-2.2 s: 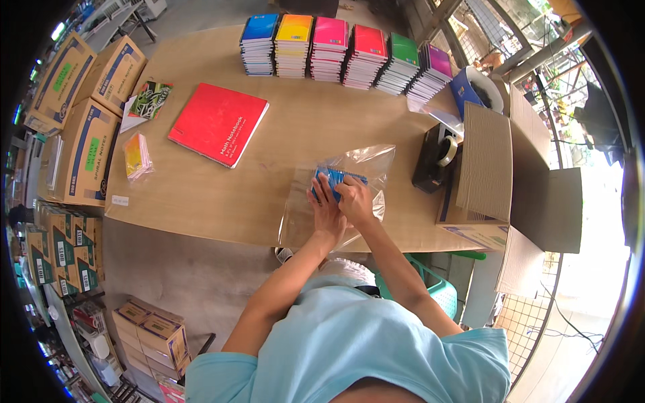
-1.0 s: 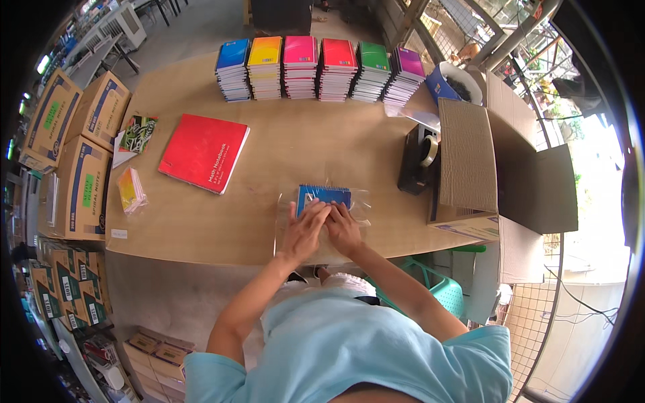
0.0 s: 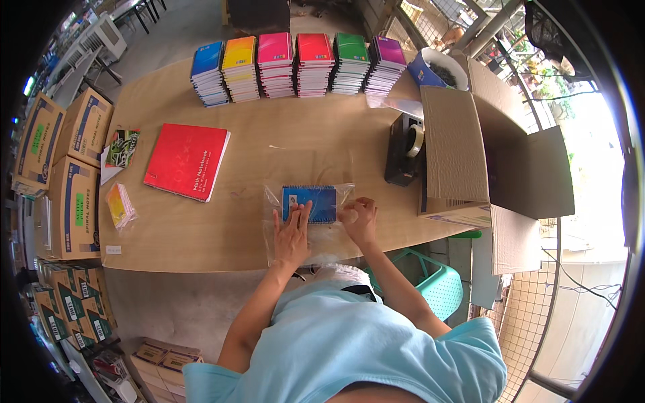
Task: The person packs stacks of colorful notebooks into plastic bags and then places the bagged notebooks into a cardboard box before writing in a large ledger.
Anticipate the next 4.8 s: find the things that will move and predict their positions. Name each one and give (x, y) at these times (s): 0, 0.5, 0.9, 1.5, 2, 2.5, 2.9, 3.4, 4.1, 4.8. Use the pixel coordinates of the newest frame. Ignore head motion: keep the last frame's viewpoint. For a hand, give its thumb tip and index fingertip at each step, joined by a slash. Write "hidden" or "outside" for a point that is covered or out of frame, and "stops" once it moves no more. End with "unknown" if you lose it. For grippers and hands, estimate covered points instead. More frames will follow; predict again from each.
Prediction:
stack of small spiral notebooks: (309, 204) (308, 202) (311, 202) (310, 203) (308, 202) (315, 210) (324, 214) (318, 219) stops
clear plastic wrapper: (311, 204) (311, 202) (314, 201) (313, 204) (308, 203) (315, 212) (324, 216) (318, 222) stops
left hand: (302, 236)/(308, 203) (300, 236)/(316, 208) (301, 236)/(319, 209) (300, 235)/(318, 210) (281, 242)/(274, 217) (324, 239)/(293, 213) (323, 241)/(297, 207) (317, 240)/(302, 223) (302, 250)/(317, 223) (304, 250)/(326, 229)
right hand: (348, 212)/(353, 206) (412, 160)/(412, 164) (389, 181)/(385, 185) (306, 215)/(313, 201) (326, 209)/(323, 190) (318, 235)/(321, 186) (317, 236)/(324, 197) (333, 232)/(333, 217) (347, 206)/(343, 207) (325, 222)/(318, 178)

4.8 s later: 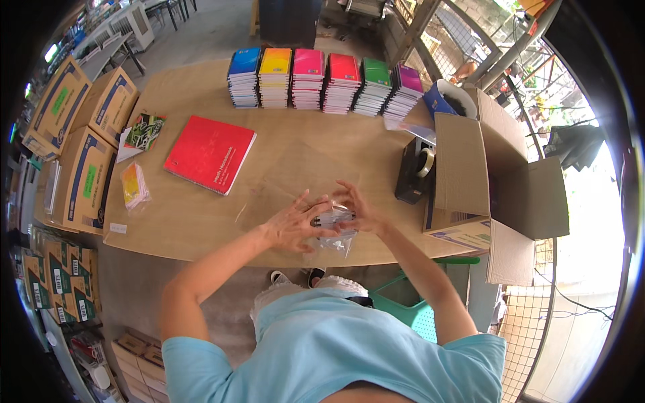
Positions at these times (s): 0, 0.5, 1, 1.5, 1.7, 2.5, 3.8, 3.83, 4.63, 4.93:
left hand: (315, 250)/(339, 230) (343, 199)/(336, 172) (337, 248)/(328, 223) (335, 226)/(325, 228) (334, 226)/(323, 206) (328, 226)/(330, 222) (332, 226)/(327, 192) (332, 227)/(327, 188) (312, 219)/(319, 200) (311, 220)/(319, 184)
right hand: (338, 226)/(335, 185) (334, 224)/(337, 178) (334, 224)/(334, 179) (344, 228)/(349, 182) (340, 229)/(350, 189) (400, 206)/(403, 197) (339, 231)/(342, 242) (337, 231)/(342, 242) (361, 232)/(349, 206) (375, 223)/(368, 209)

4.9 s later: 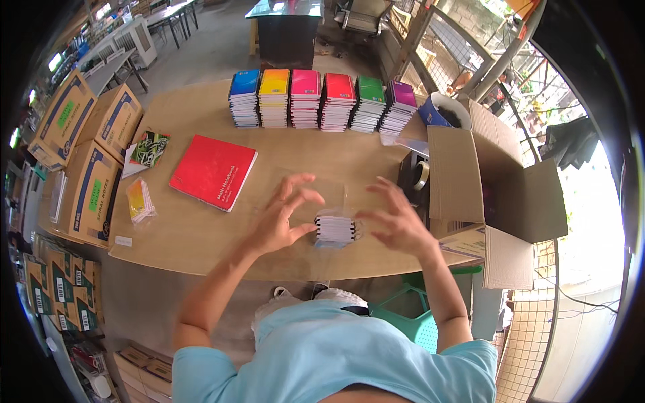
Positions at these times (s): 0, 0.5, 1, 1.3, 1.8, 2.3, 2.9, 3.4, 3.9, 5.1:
left hand: (311, 233)/(318, 199) (337, 251)/(329, 216) (337, 251)/(313, 229) (335, 250)/(307, 226) (335, 261)/(330, 236) (312, 270)/(336, 239) (308, 272)/(337, 242) (333, 255)/(323, 236) (333, 245)/(328, 241) (333, 231)/(331, 216)
right hand: (373, 235)/(365, 221) (353, 241)/(341, 211) (345, 246)/(346, 234) (357, 217)/(361, 202) (362, 217)/(363, 206) (358, 225)/(354, 225) (337, 232)/(329, 228) (333, 232)/(339, 195) (355, 203)/(356, 189) (338, 232)/(337, 226)

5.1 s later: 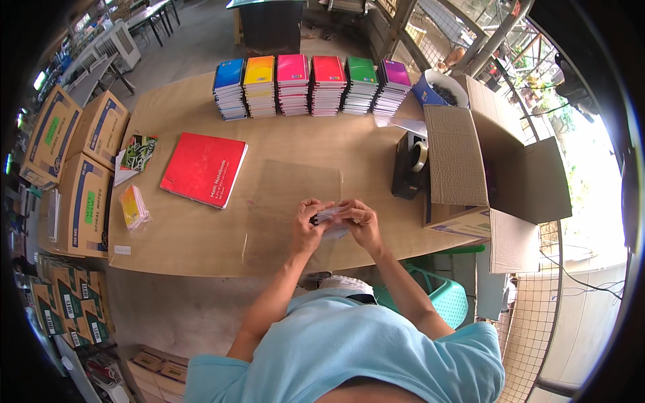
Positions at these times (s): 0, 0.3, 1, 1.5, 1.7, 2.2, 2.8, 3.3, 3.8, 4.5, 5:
stack of small spiral notebooks: (332, 219) (333, 224) (328, 224) (349, 228) (336, 225) (335, 226) (337, 229) (332, 227) (377, 249) (502, 203) (486, 195)
clear plastic wrapper: (332, 220) (333, 224) (329, 224) (350, 228) (337, 225) (335, 226) (337, 229) (332, 227) (377, 249) (502, 203) (486, 195)
left hand: (332, 221)/(329, 206) (331, 225)/(333, 217) (327, 226)/(327, 225) (349, 229)/(347, 228) (331, 227)/(333, 227) (331, 227)/(329, 217) (332, 244)/(345, 229) (327, 242)/(325, 201) (291, 253)/(287, 223) (298, 255)/(288, 219) (310, 254)/(294, 218)
right hand: (336, 222)/(335, 216) (339, 233)/(336, 229) (413, 163)/(418, 163) (412, 204)/(409, 207) (372, 205)/(369, 211) (344, 231)/(347, 242) (347, 236)/(345, 248) (364, 222)/(356, 232) (406, 249)/(373, 241) (503, 196)/(510, 193) (483, 213)/(482, 191)

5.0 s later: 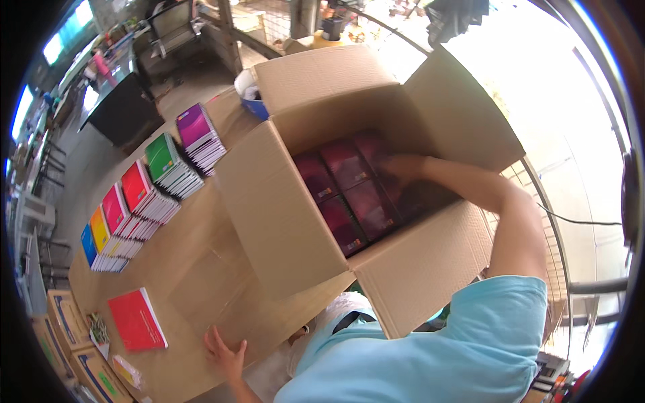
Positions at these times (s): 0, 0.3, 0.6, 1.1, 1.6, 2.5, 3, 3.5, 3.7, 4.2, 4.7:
large red math notebook: (137, 320) (137, 320) (137, 320) (136, 315) (134, 328) (156, 341) (156, 338) (151, 345) (150, 351) (153, 360) (158, 362)
black and gold pen: hidden hidden hidden hidden hidden (168, 323) (146, 309) (155, 309) (159, 309) (167, 308) (142, 326)
left hand: (246, 346)/(212, 329) (249, 338)/(214, 322) (249, 333)/(216, 316) (150, 324)/(156, 340) (139, 353)/(127, 344) unknown
right hand: (396, 196)/(381, 169) (391, 130)/(383, 109) outside (187, 389)/(176, 383) (148, 314)/(144, 298) (171, 331)/(174, 331) (143, 316)/(146, 315) (127, 313)/(123, 307) (136, 294)/(135, 291) (170, 320)/(176, 319) (134, 327)/(140, 331)

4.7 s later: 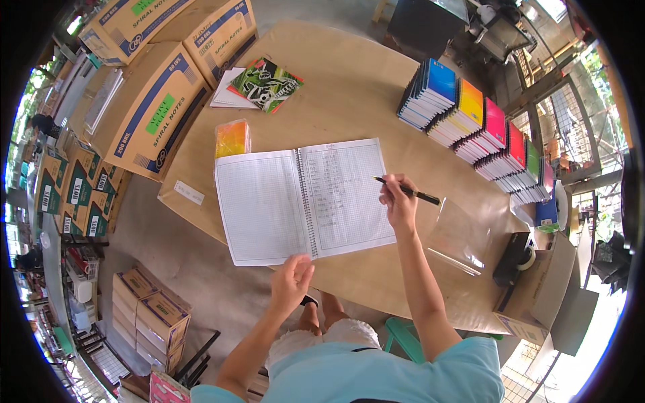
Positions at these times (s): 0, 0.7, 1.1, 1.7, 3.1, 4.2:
black and gold pen: (408, 190) (379, 172) (379, 173) (397, 167) (467, 217) (426, 172)
left hand: (313, 269)/(308, 257) (323, 264)/(318, 243) (322, 263)/(318, 243) (323, 264)/(319, 242) (374, 240)/(386, 220) (347, 245)/(345, 221)
right hand: (391, 173)/(387, 183) (362, 157)/(361, 161) (358, 160)/(356, 162) (388, 149)/(384, 157) (476, 202)/(467, 199) (407, 154)/(405, 160)

